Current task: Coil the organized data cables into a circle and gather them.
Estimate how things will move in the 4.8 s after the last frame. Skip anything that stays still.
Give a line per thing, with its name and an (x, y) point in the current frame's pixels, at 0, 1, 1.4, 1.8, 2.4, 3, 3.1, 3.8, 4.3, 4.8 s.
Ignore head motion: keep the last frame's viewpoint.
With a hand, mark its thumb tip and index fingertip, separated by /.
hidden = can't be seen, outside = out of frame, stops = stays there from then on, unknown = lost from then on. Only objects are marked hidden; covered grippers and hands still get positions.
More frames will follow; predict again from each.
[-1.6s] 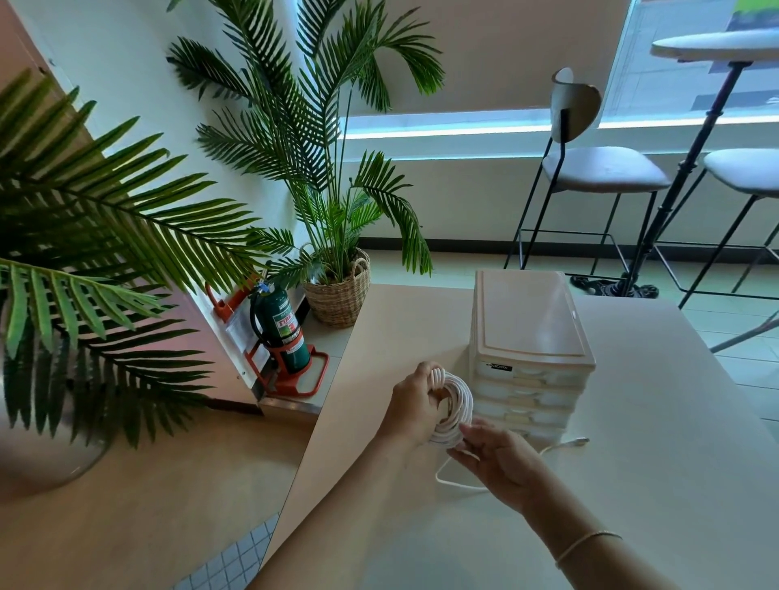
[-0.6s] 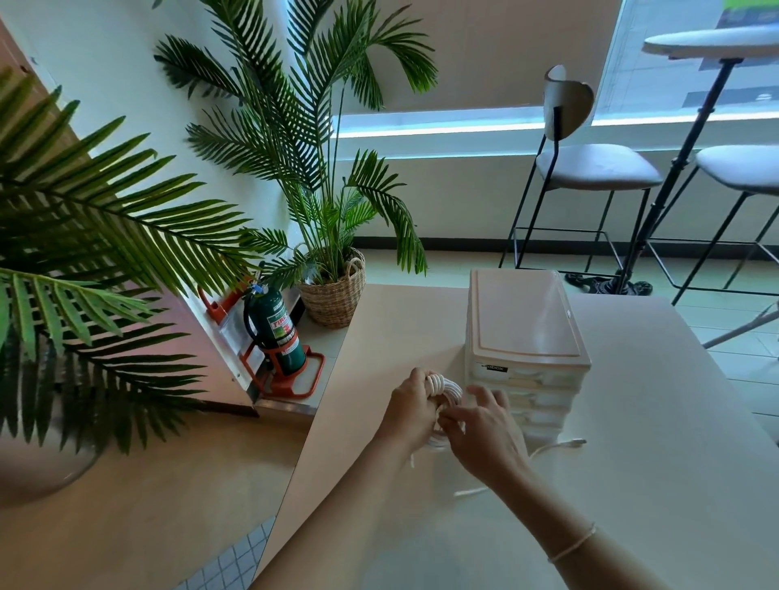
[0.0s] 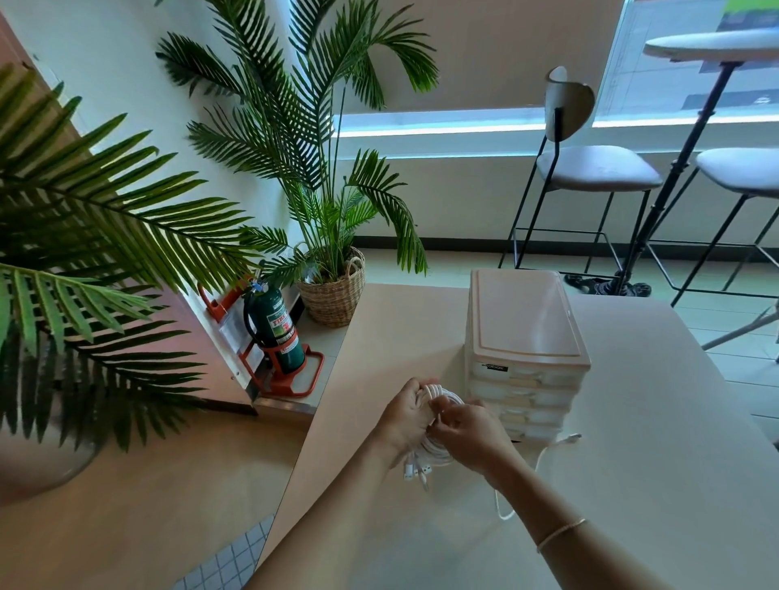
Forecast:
coiled white data cable bundle: (433, 426) (412, 424) (391, 432) (429, 427) (448, 422) (438, 427) (443, 431) (463, 440) (466, 443) (454, 433)
left hand: (457, 395)/(446, 383) (403, 413)/(413, 390) (391, 413)/(392, 395) (435, 408)/(434, 390) (451, 404)/(456, 386) (439, 411)/(440, 389) (444, 416)/(447, 395) (469, 424)/(475, 405) (467, 423)/(477, 399) (446, 415)/(458, 402)
right hand: (436, 422)/(437, 436) (473, 447)/(481, 446) (514, 445)/(525, 448) (472, 468)/(459, 439) (452, 453)/(449, 447) (475, 425)/(474, 421) (478, 400)/(487, 406) (473, 391)/(472, 414) (475, 427)/(486, 426) (467, 418)/(467, 427)

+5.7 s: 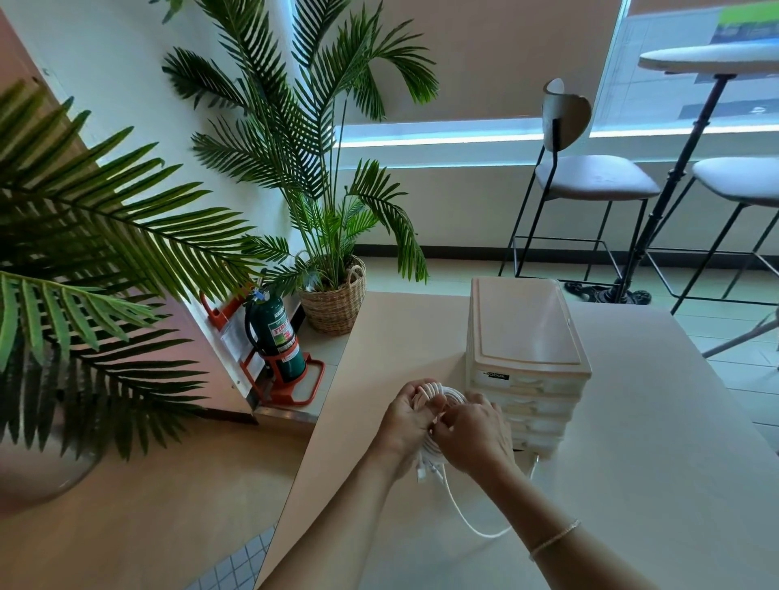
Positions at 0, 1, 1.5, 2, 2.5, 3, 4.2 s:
coiled white data cable bundle: (438, 423) (409, 444) (454, 473) (470, 468) (450, 453) (469, 453) (433, 477)
left hand: (445, 398)/(440, 383) (409, 436)/(424, 415) (458, 472)/(469, 444) (474, 457)/(483, 430) (461, 432)/(450, 426) (490, 436)/(477, 427) (435, 476)/(441, 448)
right hand: (440, 413)/(440, 428) (472, 405)/(490, 411) (512, 392)/(519, 398) (495, 457)/(499, 469) (463, 444)/(457, 441) (471, 445)/(477, 453) (469, 417)/(483, 433)

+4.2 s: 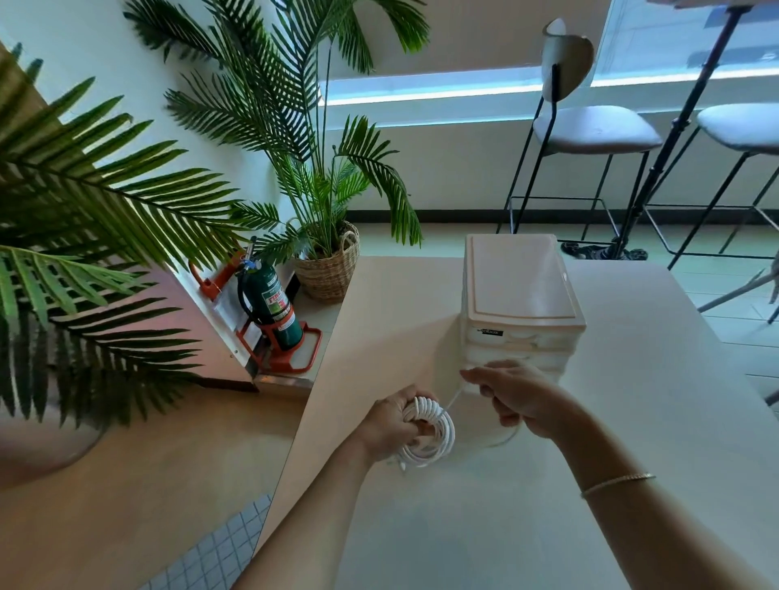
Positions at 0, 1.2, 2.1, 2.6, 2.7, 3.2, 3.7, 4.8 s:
coiled white data cable bundle: (427, 432) (454, 420) (437, 391) (440, 393) (439, 392) (439, 391) (440, 394) (452, 416)
left hand: (430, 431)/(435, 405) (457, 409)/(460, 379) (443, 381)/(438, 366) (449, 375)/(447, 371) (446, 374)/(445, 368) (442, 380)/(442, 366) (438, 391)/(438, 366) (461, 408)/(472, 382)
right hand: (463, 373)/(476, 388) (470, 424)/(467, 434) (462, 405)/(473, 388) (443, 384)/(447, 390) (442, 384)/(443, 392) (436, 373)/(435, 394) (455, 361)/(458, 376) (471, 396)/(460, 399)

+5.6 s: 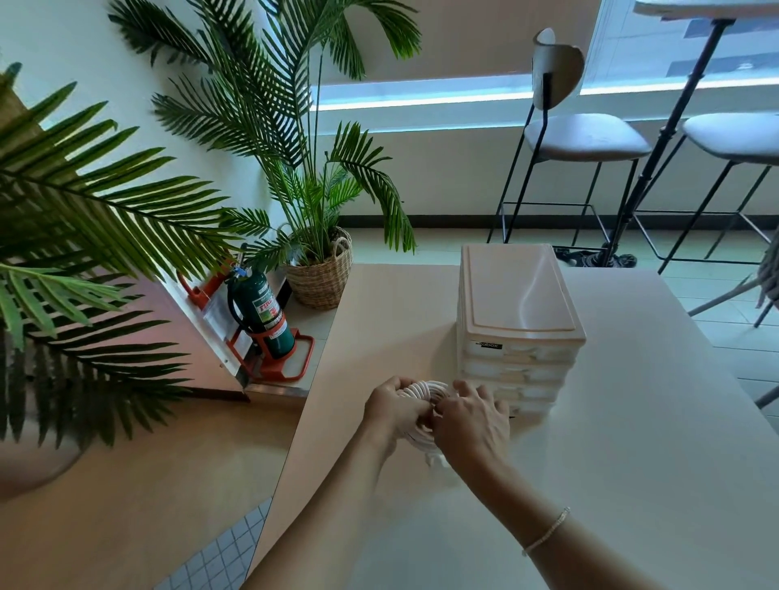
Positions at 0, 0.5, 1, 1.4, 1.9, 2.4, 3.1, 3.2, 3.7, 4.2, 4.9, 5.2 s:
coiled white data cable bundle: (427, 416) (429, 418) (431, 418) (439, 410) (439, 421) (443, 422) (456, 427) (456, 427) (434, 412) (435, 417) (444, 426) (443, 438)
left hand: (429, 415)/(427, 392) (441, 404)/(432, 399) (447, 393)/(435, 400) (443, 395)/(434, 379) (440, 409)/(447, 387) (429, 405)/(447, 381) (462, 425)/(463, 386) (462, 424)/(463, 389) (437, 391)/(425, 372) (448, 418)/(433, 392) (459, 416)/(433, 395) (455, 430)/(439, 402)
right hand: (436, 405)/(432, 399) (437, 401)/(440, 400) (446, 405)/(442, 399) (439, 396)/(442, 398) (433, 417)/(434, 414) (449, 360)/(454, 396) (454, 376)/(465, 402) (457, 381)/(465, 405) (435, 401)/(435, 399) (445, 407)/(449, 403) (452, 413)/(449, 422) (446, 401)/(456, 422)

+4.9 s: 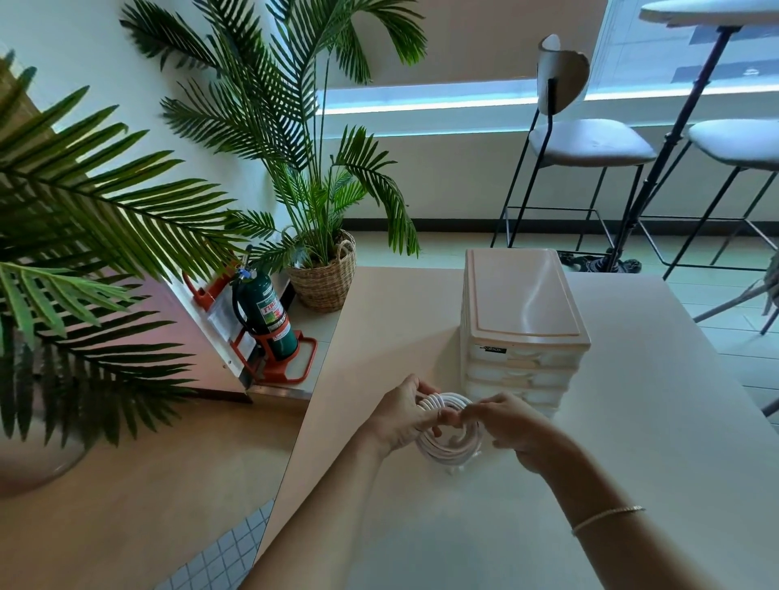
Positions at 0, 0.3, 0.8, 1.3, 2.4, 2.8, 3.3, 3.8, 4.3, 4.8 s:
coiled white data cable bundle: (448, 429) (447, 441) (445, 454) (445, 446) (442, 444) (443, 444) (438, 440) (433, 439) (433, 438) (440, 448)
left hand: (463, 420)/(437, 398) (459, 434)/(443, 405) (463, 417)/(452, 415) (460, 399)/(447, 406) (454, 399)/(452, 393) (450, 399)/(450, 391) (450, 394)/(453, 399) (442, 393)/(444, 404) (451, 401)/(452, 406) (466, 414)/(452, 416)
right hand: (455, 417)/(452, 425) (450, 405)/(460, 426) (452, 403)/(459, 415) (457, 413)/(462, 414) (452, 421)/(446, 424) (459, 409)/(449, 417) (463, 415)/(449, 424) (454, 416)/(446, 422) (456, 413)/(446, 414) (454, 413)/(448, 410)

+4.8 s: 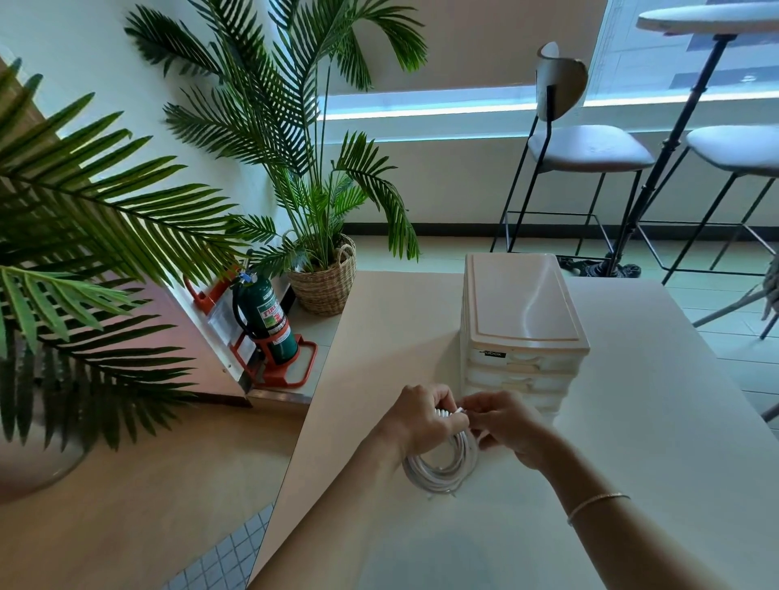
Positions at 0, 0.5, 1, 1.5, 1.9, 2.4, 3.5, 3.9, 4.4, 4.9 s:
coiled white data cable bundle: (441, 453) (439, 451) (437, 453) (441, 452) (441, 449) (439, 444) (427, 445) (427, 435) (439, 440) (474, 480)
left hand: (466, 418)/(452, 421) (453, 397)/(435, 391) (451, 402)/(438, 397) (458, 408)/(447, 401) (458, 406)/(447, 400) (455, 405)/(448, 399) (447, 409)/(447, 401) (446, 397)/(439, 393) (426, 367)/(440, 407) (482, 487)/(487, 474)
right hand: (455, 417)/(448, 414) (450, 409)/(436, 424) (450, 422)/(436, 440) (456, 450)/(435, 447) (457, 448)/(437, 445) (464, 453)/(434, 443) (449, 460)/(428, 440) (452, 453)/(423, 428) (445, 449)/(435, 422) (479, 476)/(474, 474)

